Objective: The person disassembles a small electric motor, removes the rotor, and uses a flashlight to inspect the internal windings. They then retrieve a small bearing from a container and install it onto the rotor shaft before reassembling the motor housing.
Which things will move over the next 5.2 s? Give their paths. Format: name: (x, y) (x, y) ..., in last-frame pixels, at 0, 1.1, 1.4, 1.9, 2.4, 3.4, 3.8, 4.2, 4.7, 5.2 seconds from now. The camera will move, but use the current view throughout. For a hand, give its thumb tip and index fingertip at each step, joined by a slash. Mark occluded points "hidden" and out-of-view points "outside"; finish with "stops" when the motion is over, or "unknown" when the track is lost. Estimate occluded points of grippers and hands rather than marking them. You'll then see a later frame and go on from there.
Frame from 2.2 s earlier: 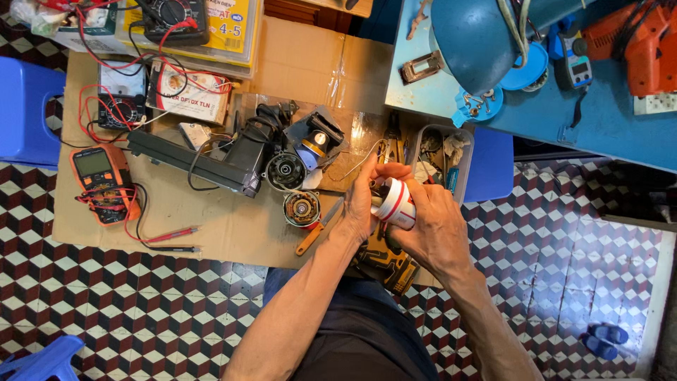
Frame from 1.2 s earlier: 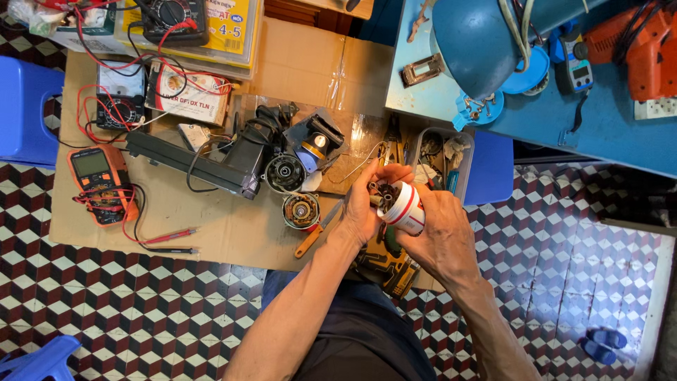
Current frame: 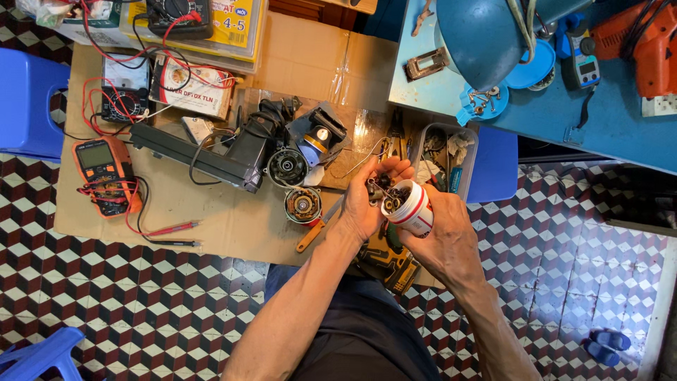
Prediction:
white plastic jar with red stripe: (408, 207) (407, 208) (407, 208) (405, 202) (563, 126) (571, 104) stops
handful of small bushings and spacers: (385, 193) (383, 188) (382, 185) (366, 169) (365, 171) (391, 178) (389, 183) (388, 183) (391, 183) (394, 183)
left hand: (372, 155)/(396, 159) (365, 158)/(388, 153) (360, 157)/(383, 152) (354, 150)/(374, 147) (355, 147)/(376, 140) (377, 155)/(405, 146) (375, 159)/(400, 151) (374, 160)/(398, 152) (377, 160)/(402, 151) (379, 162)/(404, 153)
right hand: (401, 232)/(416, 187) (393, 232)/(415, 191) (393, 231)/(416, 189) (383, 221)/(417, 185) (532, 118)/(585, 120) (393, 207)/(397, 197) (405, 200)/(400, 199) (405, 199)/(399, 198) (405, 206)/(403, 202) (400, 210)/(398, 204)

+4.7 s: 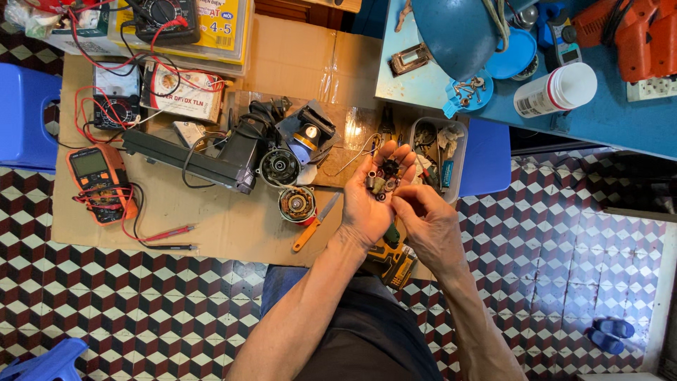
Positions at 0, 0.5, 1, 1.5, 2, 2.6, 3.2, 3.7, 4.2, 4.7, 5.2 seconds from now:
handful of small bushings and spacers: (383, 178) (386, 178) (389, 179) (384, 181) (382, 178) (394, 174) (532, 62) (565, 56) (542, 93) (542, 93) hidden
small metal bearing ring: hidden hidden hidden (396, 193) (407, 190) (420, 189) hidden hidden hidden hidden (424, 223)
left hand: (368, 156)/(391, 146) (370, 158)/(394, 147) (373, 158)/(399, 150) (369, 160)/(392, 151) (370, 156)/(391, 149) (390, 146)/(405, 151) (540, 17)/(560, 35) outside/(591, 45) (568, 2)/(581, 50) (607, 23)/(599, 23) (418, 224)/(421, 216)
right hand: (396, 200)/(395, 196) (392, 204)/(390, 198) (394, 198)/(397, 199) (402, 194)/(397, 193) (415, 190)/(405, 193) (427, 189)/(426, 185) (462, 222)/(450, 216) (450, 242)/(442, 236) (454, 248)/(448, 242) (477, 238)/(470, 227) (428, 225)/(428, 212)

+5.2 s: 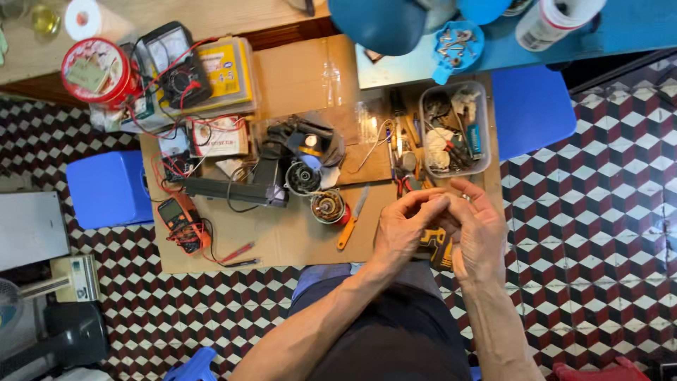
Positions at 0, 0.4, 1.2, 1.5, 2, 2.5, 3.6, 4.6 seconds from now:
small metal bearing ring: (446, 197) (362, 232) (328, 222) (324, 221) (325, 224) (333, 216) (295, 191) (344, 197)
left hand: (438, 200)/(444, 191) (357, 219)/(364, 221) (316, 221)/(326, 218) (313, 218)/(324, 219) (315, 223)/(324, 225) (322, 218)/(332, 220) (286, 193)/(293, 195) (336, 195)/(344, 200)
right hand: (450, 198)/(451, 184) (387, 232)/(385, 220) (333, 232)/(336, 222) (327, 230)/(330, 222) (328, 228)/(328, 226) (336, 220)/(332, 222) (337, 171)/(344, 175) (446, 128)/(451, 128)

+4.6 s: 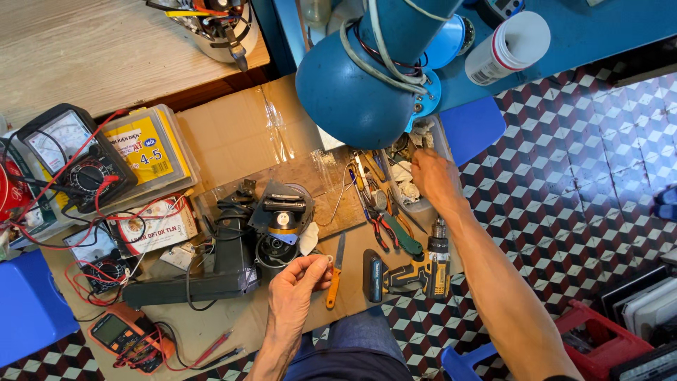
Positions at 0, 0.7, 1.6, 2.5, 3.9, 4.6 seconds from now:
crumpled white tissue: (404, 178) (379, 223) (379, 262) (369, 260) (364, 247) (425, 168)
left hand: (322, 261)/(329, 262) (365, 229)/(372, 228) (367, 276)/(368, 271) (358, 267)/(360, 267) (346, 245)/(348, 244) (309, 260)/(313, 258)
right hand: (409, 159)/(413, 158) (391, 233)/(378, 221) (387, 273)/(386, 263) (372, 271)/(373, 262) (377, 271)/(376, 258) (430, 165)/(434, 158)

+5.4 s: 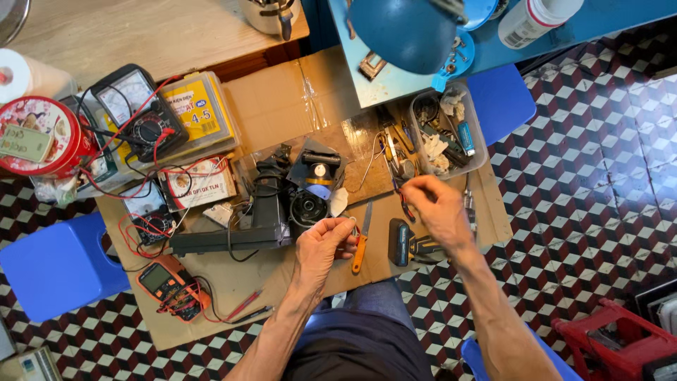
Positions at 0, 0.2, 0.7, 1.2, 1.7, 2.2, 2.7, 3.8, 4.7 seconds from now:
small metal bearing ring: (354, 221) (356, 241) (348, 259) (340, 234) (344, 236) (347, 239) hidden hidden (337, 233)
left hand: (348, 224)/(350, 225) (348, 243)/(352, 242) (337, 263)/(343, 263) (341, 242)/(337, 226) (343, 239)/(341, 231) (343, 240)/(340, 233) (344, 237)/(339, 232) (342, 236)/(338, 226) (313, 237)/(306, 224)
right hand: (412, 188)/(408, 185) (364, 241)/(359, 244) (356, 256)/(351, 257) (351, 229)/(349, 232) (351, 230)/(349, 235) (361, 233)/(359, 230) (371, 244)/(369, 241) (376, 252)/(374, 248) (360, 255)/(371, 238)

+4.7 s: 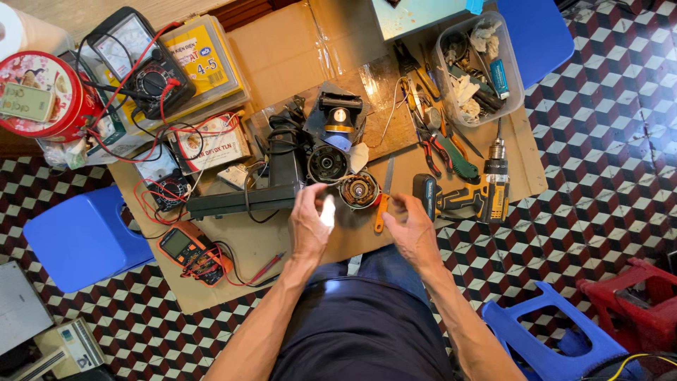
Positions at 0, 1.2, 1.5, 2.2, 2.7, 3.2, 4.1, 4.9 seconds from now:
motor body with copper windings and shaft: (359, 190) (358, 191) (359, 191) (360, 193) (380, 189) (378, 183) (374, 183) (369, 186)
round metal motor end cover: (327, 164) (330, 169) (330, 167) (324, 169) (314, 172) (306, 176) (312, 175) (317, 177)
left hand: (333, 195)/(325, 182) (317, 161)/(312, 162) (328, 163)/(312, 152) (328, 182)/(310, 165) (309, 188)/(294, 167) (305, 198)/(289, 174) (315, 191)/(296, 173) (322, 192)/(295, 171)
right hand: (383, 213)/(394, 195) (345, 215)/(367, 159) (384, 179)/(375, 189) (378, 168)/(340, 177) (400, 180)/(379, 174) (388, 182)/(373, 176) (368, 195)/(391, 175) (354, 197)/(387, 176)

